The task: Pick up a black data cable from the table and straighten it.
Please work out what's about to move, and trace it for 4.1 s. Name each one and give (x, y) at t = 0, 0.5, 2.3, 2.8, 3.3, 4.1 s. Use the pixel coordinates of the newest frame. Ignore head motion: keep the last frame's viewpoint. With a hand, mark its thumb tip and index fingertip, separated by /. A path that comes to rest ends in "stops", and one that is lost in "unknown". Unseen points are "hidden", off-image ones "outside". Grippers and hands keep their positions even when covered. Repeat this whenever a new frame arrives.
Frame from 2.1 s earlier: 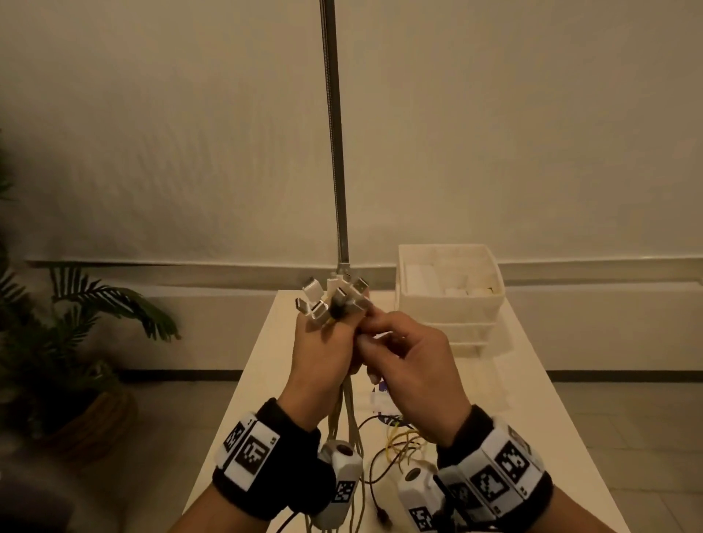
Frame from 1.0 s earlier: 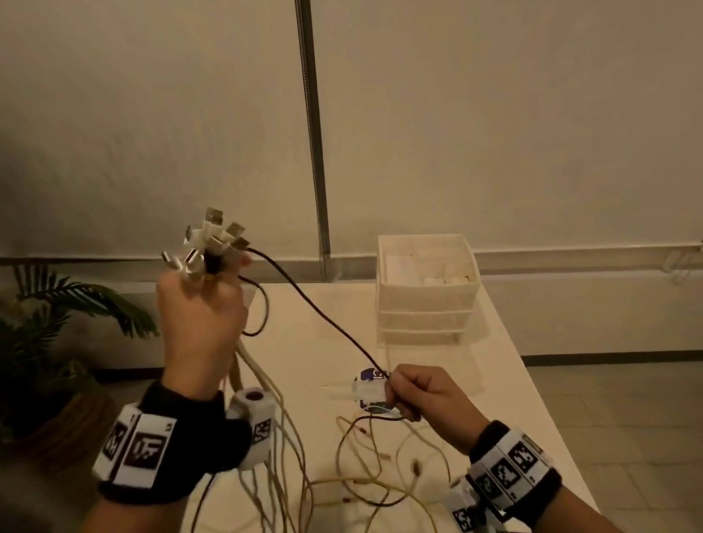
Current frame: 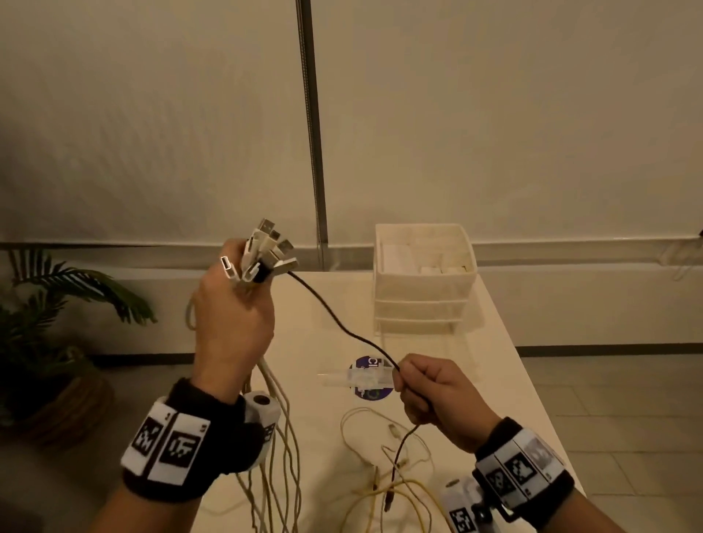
bundle of data cables: (256, 275) (341, 332) hidden hidden (134, 382) (340, 293)
black data cable: (346, 330) (308, 290) hidden hidden (297, 494) (375, 414)
yellow data cable: (390, 495) (390, 495) (390, 495) outside (365, 443) (381, 376)
left hand: (277, 261)/(279, 253) (332, 327)/(350, 327) unknown
right hand: (402, 365)/(399, 392) (391, 341)/(382, 368) unknown

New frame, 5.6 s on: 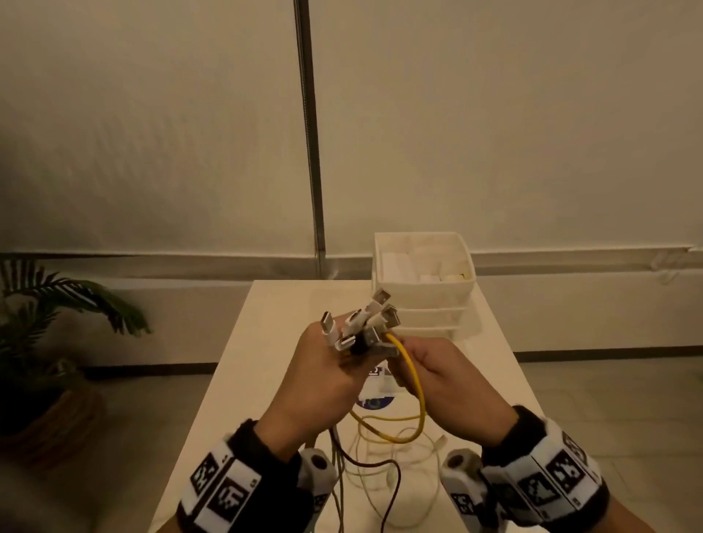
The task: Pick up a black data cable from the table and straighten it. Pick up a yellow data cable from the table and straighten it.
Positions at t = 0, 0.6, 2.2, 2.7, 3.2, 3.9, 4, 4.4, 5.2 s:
bundle of data cables: (358, 341) (187, 337) (263, 353) hidden hidden (17, 464) outside (139, 393) (292, 324)
black data cable: (379, 463) (309, 461) (316, 476) hidden hidden outside outside outside (351, 515)
yellow data cable: (421, 407) (327, 351) (323, 363) hidden hidden outside outside outside (353, 484)
left hand: (390, 342)/(401, 331) (246, 343)/(255, 310) (269, 340)/(280, 354) unknown
right hand: (386, 338)/(407, 381) (441, 346)/(452, 381) (389, 412)/(374, 438) unknown

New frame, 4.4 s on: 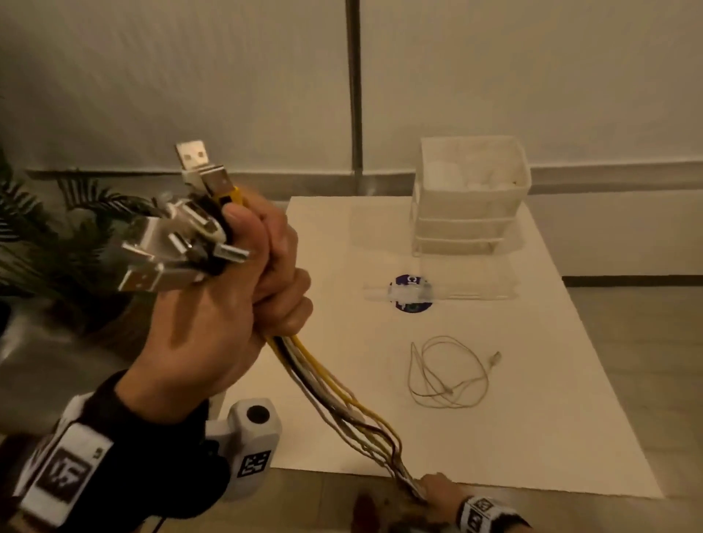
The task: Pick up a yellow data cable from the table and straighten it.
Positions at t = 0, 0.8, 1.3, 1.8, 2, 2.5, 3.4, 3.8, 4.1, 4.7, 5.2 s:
bundle of data cables: (220, 264) (373, 182) (367, 173) (439, 182) (428, 189) (393, 177) (407, 179) (402, 184) (395, 182) (441, 248) (471, 257)
black data cable: (346, 415) (435, 342) (426, 317) (471, 324) (459, 332) (446, 320) (478, 310) (472, 303) (475, 302) (451, 351) (454, 359)
yellow data cable: (346, 396) (434, 318) (424, 293) (471, 299) (459, 308) (448, 290) (449, 293) (433, 261) (446, 261) hidden hidden
thin white data cable: (449, 374) (448, 369) (489, 306) (505, 228) (512, 231) (437, 272) (445, 293) (453, 286) (448, 258) (511, 322) (446, 238)
left hand: (241, 196)/(276, 249) (412, 161)/(450, 194) (405, 145)/(447, 167) (488, 164)/(510, 163) (475, 173)/(494, 181) (438, 160)/(446, 190) (453, 158)/(444, 200) (438, 157)/(438, 196) (425, 153)/(429, 189) (438, 246)/(466, 246) (447, 260)/(499, 246)
right hand: (400, 486)/(406, 477) (475, 360)/(494, 350) (502, 288)/(502, 292) (523, 172)/(499, 173) (531, 175)/(505, 167) (457, 347)/(447, 350) (440, 265)/(439, 269) (437, 267)/(445, 259) (449, 257)/(453, 269) (498, 239)/(502, 279) (484, 247)/(486, 281)

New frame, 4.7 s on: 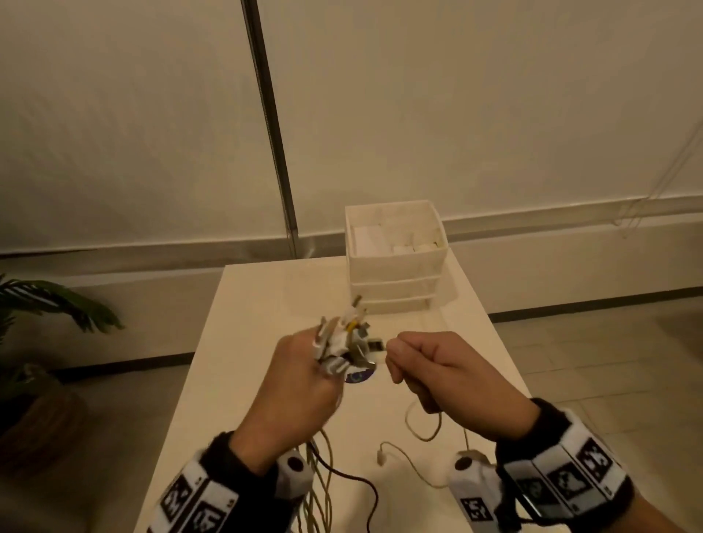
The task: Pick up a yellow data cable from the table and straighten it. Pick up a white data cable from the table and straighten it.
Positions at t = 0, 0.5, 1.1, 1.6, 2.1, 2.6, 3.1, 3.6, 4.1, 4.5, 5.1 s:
bundle of data cables: (343, 352) (370, 363) (374, 368) (311, 333) (291, 318) (279, 313) (265, 354) (245, 413) (213, 505) outside (254, 464)
black data cable: (357, 478) (356, 493) (365, 502) (358, 460) (355, 440) (351, 449) (337, 487) outside outside outside outside
yellow data cable: hidden hidden hidden (318, 435) (301, 415) (302, 418) (295, 461) (286, 521) outside outside outside
thin white data cable: (423, 423) (351, 335) (386, 436) (384, 360) (363, 350) (362, 370) hidden hidden hidden hidden hidden
left hand: (341, 348)/(365, 349) (347, 367)/(395, 350) (350, 367)/(392, 361) (318, 324)/(345, 311) (294, 308)/(310, 325) (290, 310)/(308, 317) unknown
right hand: (395, 339)/(405, 382) (387, 345)/(392, 382) (381, 350)/(384, 380) (404, 364)/(401, 392) (401, 371)/(392, 400) (419, 427)/(413, 457) unknown

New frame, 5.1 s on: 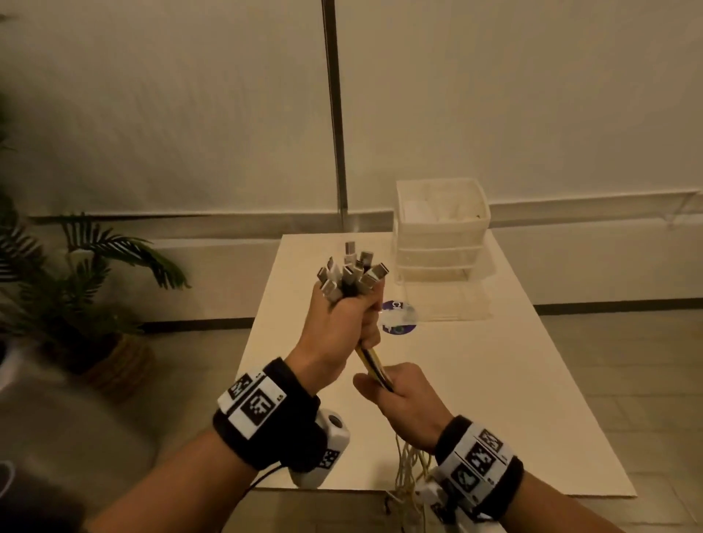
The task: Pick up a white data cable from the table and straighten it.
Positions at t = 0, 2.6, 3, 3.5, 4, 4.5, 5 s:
bundle of data cables: (358, 313) (395, 456) (411, 462) (423, 458) (416, 477) (416, 432) (422, 392)
black data cable: (377, 371) hidden outside outside (434, 531) (414, 479) hidden
yellow data cable: (370, 366) (429, 396) (441, 438) (423, 513) (420, 508) (422, 390) (437, 359)
left hand: (381, 286)/(370, 306) (400, 420)/(409, 390) (406, 429)/(440, 426) (429, 449)/(442, 438) (418, 444)/(422, 450) (417, 432)/(409, 384) (436, 369)/(440, 376)
right hand: (354, 378)/(393, 396) (390, 404)/(428, 442) (408, 458)/(425, 492) (420, 432)/(429, 422) (418, 457)/(402, 374) (429, 411)/(444, 411) (442, 388)/(444, 387)

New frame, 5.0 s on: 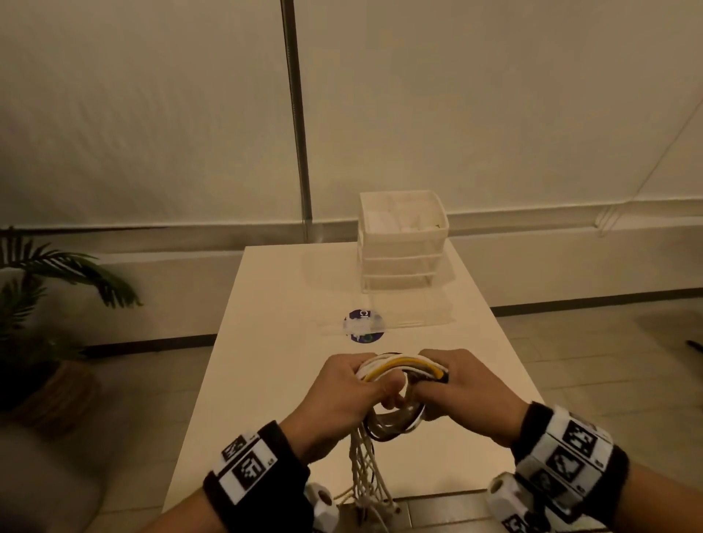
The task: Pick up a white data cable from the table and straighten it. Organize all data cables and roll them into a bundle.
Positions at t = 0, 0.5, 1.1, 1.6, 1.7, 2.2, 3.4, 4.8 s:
bundle of data cables: (393, 398) (409, 410) (404, 389) (421, 330) (427, 326) (412, 320) (425, 335) (410, 356)
black data cable: hidden hidden hidden (401, 360) (407, 333) (400, 320) (405, 341) (409, 322)
yellow data cable: (406, 364) (426, 376) (411, 354) (430, 284) (440, 275) (437, 269) (430, 287) (435, 319)
left hand: (406, 374)/(410, 381) (431, 375)/(406, 399) (428, 371)/(425, 365) (424, 414)/(409, 401) (409, 390)/(404, 389) (410, 369)/(392, 376) (391, 320)/(405, 306) (402, 334)/(403, 338)
right hand: (412, 392)/(414, 391) (429, 419)/(412, 359) (401, 371)/(389, 366) (438, 318)/(437, 312) (455, 309)/(451, 301) (435, 306)/(427, 294) (442, 316)/(432, 308) (406, 347)/(384, 357)

